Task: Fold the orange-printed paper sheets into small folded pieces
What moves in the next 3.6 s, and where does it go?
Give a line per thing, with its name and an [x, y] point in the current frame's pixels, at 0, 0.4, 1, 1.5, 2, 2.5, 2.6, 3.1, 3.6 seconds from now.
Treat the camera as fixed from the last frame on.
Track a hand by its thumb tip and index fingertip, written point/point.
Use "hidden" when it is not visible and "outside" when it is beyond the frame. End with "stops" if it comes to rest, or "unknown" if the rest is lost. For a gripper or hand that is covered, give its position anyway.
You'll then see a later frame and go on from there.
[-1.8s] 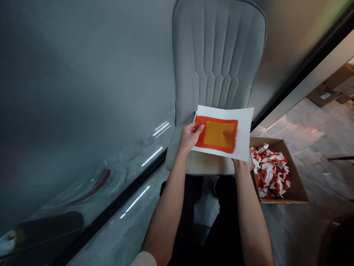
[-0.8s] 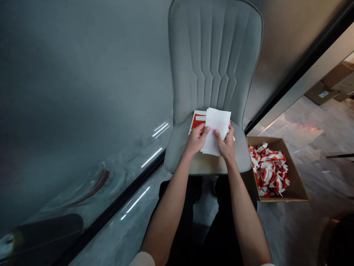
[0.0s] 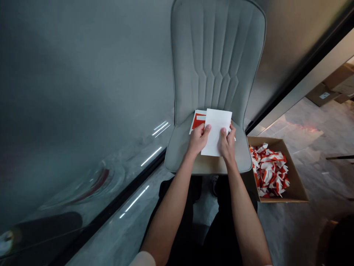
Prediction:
left hand: [211, 126]/[211, 131] [211, 126]/[213, 130] [212, 128]/[213, 132] [212, 129]/[212, 135] [213, 131]/[212, 136] [210, 131]/[209, 137] [210, 131]/[208, 137] [207, 133]/[203, 139] [208, 136]/[204, 142]
right hand: [224, 129]/[227, 124] [226, 129]/[228, 124] [228, 129]/[229, 123] [227, 129]/[230, 123] [226, 129]/[230, 124] [228, 129]/[225, 132] stops

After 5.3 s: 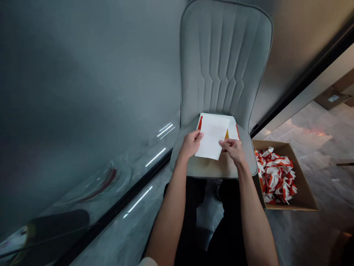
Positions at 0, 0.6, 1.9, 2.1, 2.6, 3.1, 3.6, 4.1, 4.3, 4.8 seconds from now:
white paper sheet with orange and gold print: [212, 137] [206, 134] [226, 140] [225, 144] [220, 151] stops
left hand: [204, 135]/[202, 140] [196, 133]/[195, 139] [223, 151]/[220, 144] [221, 152]/[222, 152] [214, 159]/[216, 158] [212, 158]/[217, 158] [216, 168]/[219, 160] [218, 172]/[222, 161] stops
right hand: [220, 141]/[221, 145] [213, 147]/[217, 150] [229, 142]/[235, 139] [230, 146]/[241, 138] [222, 159]/[221, 161] [222, 159]/[223, 159] [225, 160]/[227, 162] [233, 163]/[235, 160] [233, 160]/[235, 159] [233, 160]/[234, 159]

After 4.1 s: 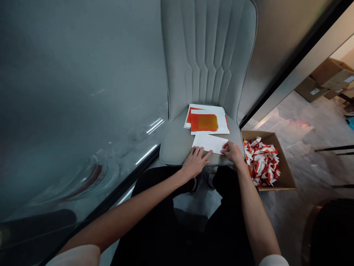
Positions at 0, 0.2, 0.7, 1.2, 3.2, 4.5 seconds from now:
left hand: [208, 161]/[212, 150] [208, 161]/[212, 150] [209, 161]/[211, 150] [209, 161]/[212, 151] [205, 161]/[206, 150] [208, 143]/[203, 139]
right hand: [222, 152]/[224, 149] [223, 150]/[224, 148] [222, 149]/[223, 149] [217, 153]/[216, 149] unknown

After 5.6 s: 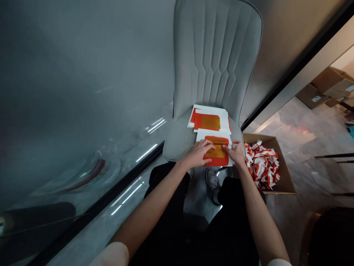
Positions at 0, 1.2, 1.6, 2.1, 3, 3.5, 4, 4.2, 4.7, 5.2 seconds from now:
white paper sheet with orange and gold print: [214, 149] [212, 147] [209, 151] [208, 156] [207, 151] [205, 152] stops
left hand: [211, 159]/[216, 150] [205, 166]/[211, 158] [201, 158]/[194, 147] [199, 155]/[191, 149] [198, 158]/[195, 145] [206, 160]/[207, 156] [206, 161]/[207, 159] [206, 162]/[207, 160] [201, 159]/[202, 159] [200, 157]/[199, 156]
right hand: [223, 145]/[233, 142] [223, 159]/[219, 156] [218, 163]/[218, 156] [218, 162]/[217, 155] [215, 159]/[214, 155] [212, 161]/[213, 156] [214, 161]/[214, 157] [212, 162]/[211, 160] [212, 157]/[212, 159] [213, 155]/[212, 157]

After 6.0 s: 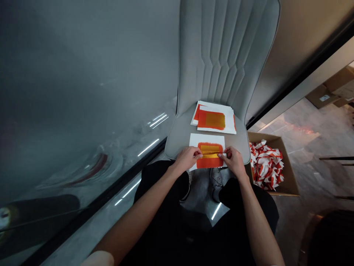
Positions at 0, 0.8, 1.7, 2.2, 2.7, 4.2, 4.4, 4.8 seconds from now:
left hand: [201, 155]/[202, 156] [202, 157]/[203, 157] [201, 155]/[199, 155] [203, 161]/[207, 157] [210, 168]/[210, 156] [197, 167]/[205, 157] [202, 164]/[208, 161] [202, 162]/[206, 162]
right hand: [219, 153]/[223, 153] [216, 157]/[216, 158] [218, 156]/[218, 154] [218, 154]/[219, 154] [219, 156]/[218, 153] [221, 167]/[214, 164] [216, 172]/[209, 167] [218, 170]/[210, 167]

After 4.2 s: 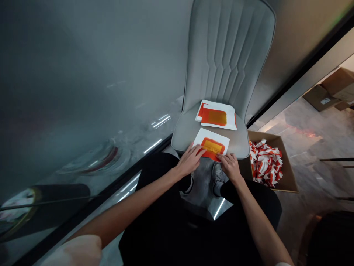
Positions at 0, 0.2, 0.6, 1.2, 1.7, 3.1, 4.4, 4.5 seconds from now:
white paper sheet with orange and gold print: [211, 146] [210, 147] [211, 148] [213, 149] [224, 146] [208, 150] [210, 154] [210, 155]
left hand: [200, 159]/[207, 150] [204, 156]/[210, 154] [204, 154]/[208, 155] [198, 150]/[204, 151] [201, 145]/[199, 143] [195, 146]/[196, 136] [204, 154]/[209, 149] [205, 156]/[209, 150]
right hand: [222, 161]/[215, 157] [217, 165]/[211, 160] [219, 162]/[212, 160] [224, 162]/[216, 158] [229, 160]/[223, 153] [226, 153]/[229, 148] [219, 160]/[224, 161] [218, 160]/[222, 161]

